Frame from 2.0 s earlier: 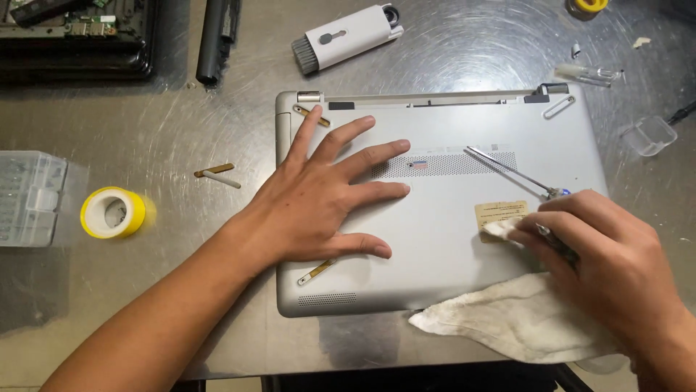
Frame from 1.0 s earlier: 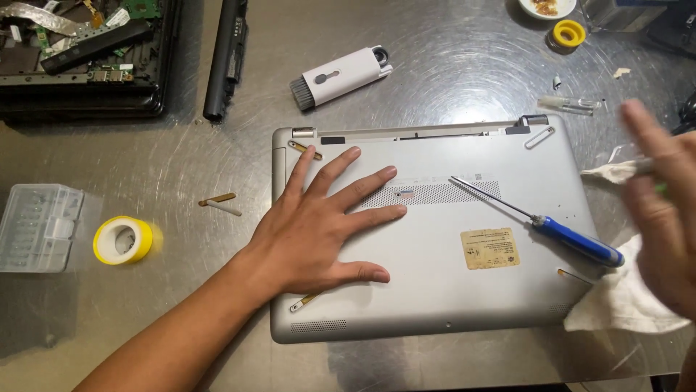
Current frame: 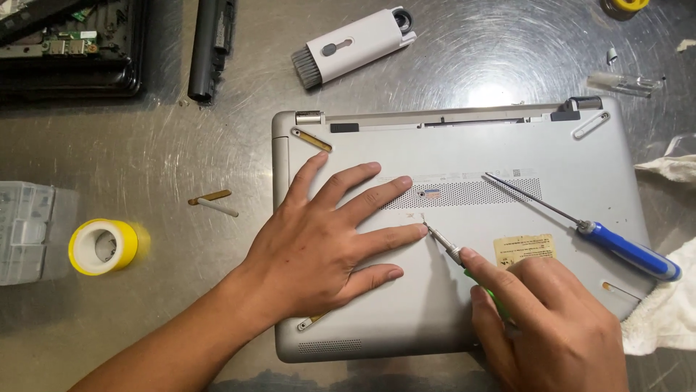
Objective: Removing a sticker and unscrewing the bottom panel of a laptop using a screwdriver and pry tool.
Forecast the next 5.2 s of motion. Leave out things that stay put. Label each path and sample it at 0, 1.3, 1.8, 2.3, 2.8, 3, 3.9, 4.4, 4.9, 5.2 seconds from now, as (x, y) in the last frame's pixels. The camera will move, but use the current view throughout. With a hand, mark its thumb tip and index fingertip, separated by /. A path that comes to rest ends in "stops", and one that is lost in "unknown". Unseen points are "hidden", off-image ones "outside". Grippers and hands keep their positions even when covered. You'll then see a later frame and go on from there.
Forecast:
right hand: (483, 286)/(467, 252) (473, 294)/(460, 257) (470, 291)/(461, 254) (470, 291)/(460, 254) (471, 291)/(460, 256) (470, 292)/(461, 256) (473, 291)/(461, 255) (474, 292)/(462, 255) (470, 289)/(461, 251) (471, 287)/(461, 252)

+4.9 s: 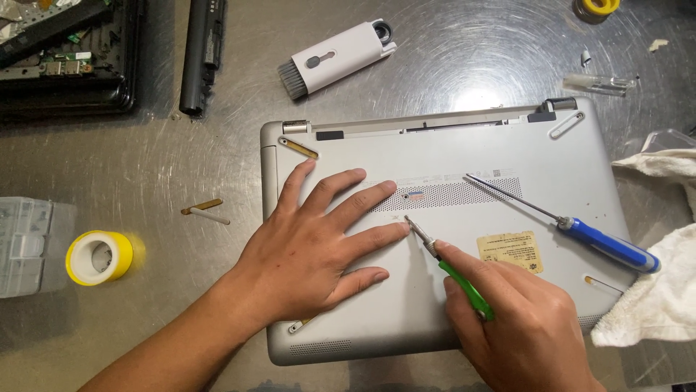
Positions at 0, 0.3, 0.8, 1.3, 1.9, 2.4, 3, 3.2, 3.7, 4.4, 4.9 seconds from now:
green-handled screwdriver: (449, 270) (449, 271) (496, 264) (517, 263) (621, 289) outside outside (695, 240) (681, 239) stops
small clear spray bottle: (601, 85) (601, 85) (601, 85) (601, 85) (601, 85) (601, 85) (601, 85) (601, 85) (601, 85) outside (681, 363)
small clear bottle cap: (574, 82) (574, 82) (574, 82) (574, 82) (574, 82) (574, 82) (574, 82) (574, 82) (574, 82) outside (659, 309)
left hand: (387, 275)/(405, 227) (386, 276)/(398, 228) (391, 268)/(405, 220) (401, 288)/(409, 221) (462, 348)/(460, 236) (559, 378)/(573, 293) (564, 362)/(586, 284) (611, 379)/(582, 325) (532, 338)/(494, 269) (540, 356)/(527, 330) (583, 369)/(554, 332)
right hand: (454, 286)/(443, 249) (455, 283)/(442, 250) (501, 277)/(497, 244) (523, 278)/(520, 241) (631, 316)/(631, 267) outside outside (693, 263)/(684, 221) outside outside outside/(672, 299)

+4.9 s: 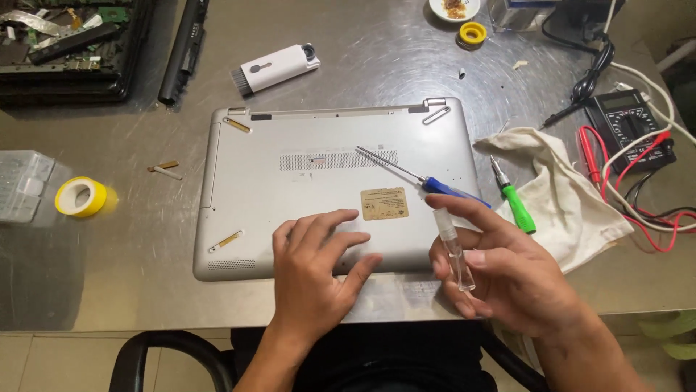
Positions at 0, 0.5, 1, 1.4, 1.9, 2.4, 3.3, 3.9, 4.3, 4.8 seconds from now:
small clear spray bottle: (457, 258) (409, 274) (445, 261) (423, 227) (414, 219) (403, 216) (384, 212) (401, 212) (435, 191) (467, 157)
small clear bottle cap: (443, 220) (391, 257) (309, 208) (353, 210) (354, 216) (331, 199) (343, 199) (368, 212) hidden hidden
left hand: (381, 254)/(369, 234) (382, 245)/(381, 239) (311, 214)/(312, 196) (357, 214)/(353, 205) (358, 218)/(354, 211) (332, 200)/(336, 188) (340, 204)/(341, 192) (367, 221)/(363, 213) (413, 186)/(415, 192) (345, 243)/(331, 197)
right hand: (467, 259)/(430, 201) (421, 289)/(400, 246) (448, 254)/(423, 221) (416, 226)/(409, 210) (412, 221)/(407, 211) (385, 226)/(376, 209) (376, 220)/(370, 199) (392, 223)/(389, 199) (442, 175)/(432, 197) (517, 113)/(529, 115)

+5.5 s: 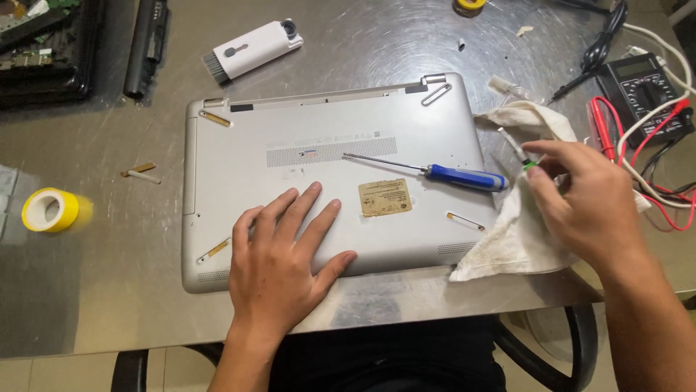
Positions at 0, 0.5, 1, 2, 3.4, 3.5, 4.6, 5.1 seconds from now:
green-handled screwdriver: (529, 164) (559, 184) (557, 192) (551, 213) (460, 237) stops
left hand: (353, 248)/(335, 204) (353, 248)/(334, 208) (352, 251)/(335, 212) (432, 277)/(423, 194) (412, 265)/(395, 207) (415, 266)/(395, 207) (425, 261)/(412, 207) (423, 261)/(410, 207)
right hand: (533, 171)/(528, 146) (556, 187)/(555, 167) (482, 188)/(485, 153) (537, 209)/(547, 192) (460, 245)/(449, 222) (460, 245)/(449, 223) (454, 241)/(446, 223) (453, 242)/(446, 224)

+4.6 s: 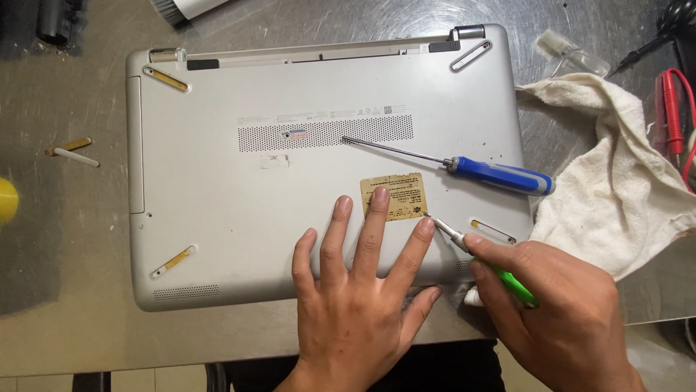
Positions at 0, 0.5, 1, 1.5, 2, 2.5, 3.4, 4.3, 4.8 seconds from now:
left hand: (439, 283)/(428, 221) (437, 283)/(426, 221) (433, 285)/(421, 223) (434, 284)/(422, 223) (434, 286)/(421, 221) (434, 286)/(424, 226) (439, 289)/(420, 203) (444, 286)/(404, 201) (447, 286)/(398, 199)

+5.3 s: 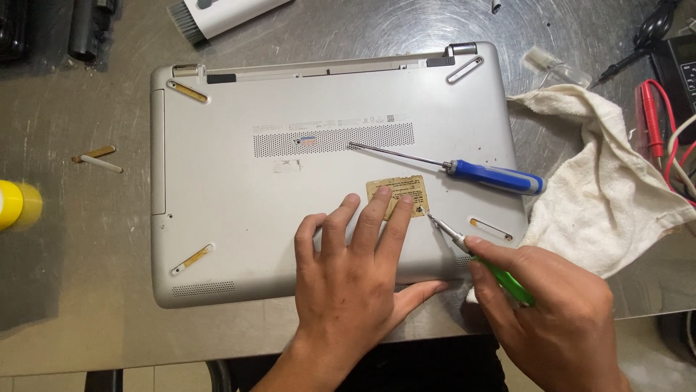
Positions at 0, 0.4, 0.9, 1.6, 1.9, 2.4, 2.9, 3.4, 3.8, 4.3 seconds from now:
green-handled screwdriver: (480, 259) (480, 259) (509, 261) (532, 229) (514, 206) (502, 203) (498, 201) (496, 204) (489, 205) (479, 206)
left hand: (446, 280)/(406, 200) (447, 280)/(407, 202) (447, 284)/(424, 217) (424, 286)/(411, 217) (427, 276)/(403, 207) (426, 272)/(406, 210) (426, 277)/(397, 212) (426, 277)/(391, 218) (427, 281)/(381, 220) (426, 283)/(376, 224)
right hand: (478, 264)/(473, 244) (477, 263)/(472, 244) (505, 264)/(504, 245) (539, 230)/(539, 219) (522, 200)/(542, 195) (505, 188)/(533, 189) (504, 186)/(530, 186) (505, 188)/(530, 190) (495, 193)/(523, 191) (481, 197)/(511, 193)

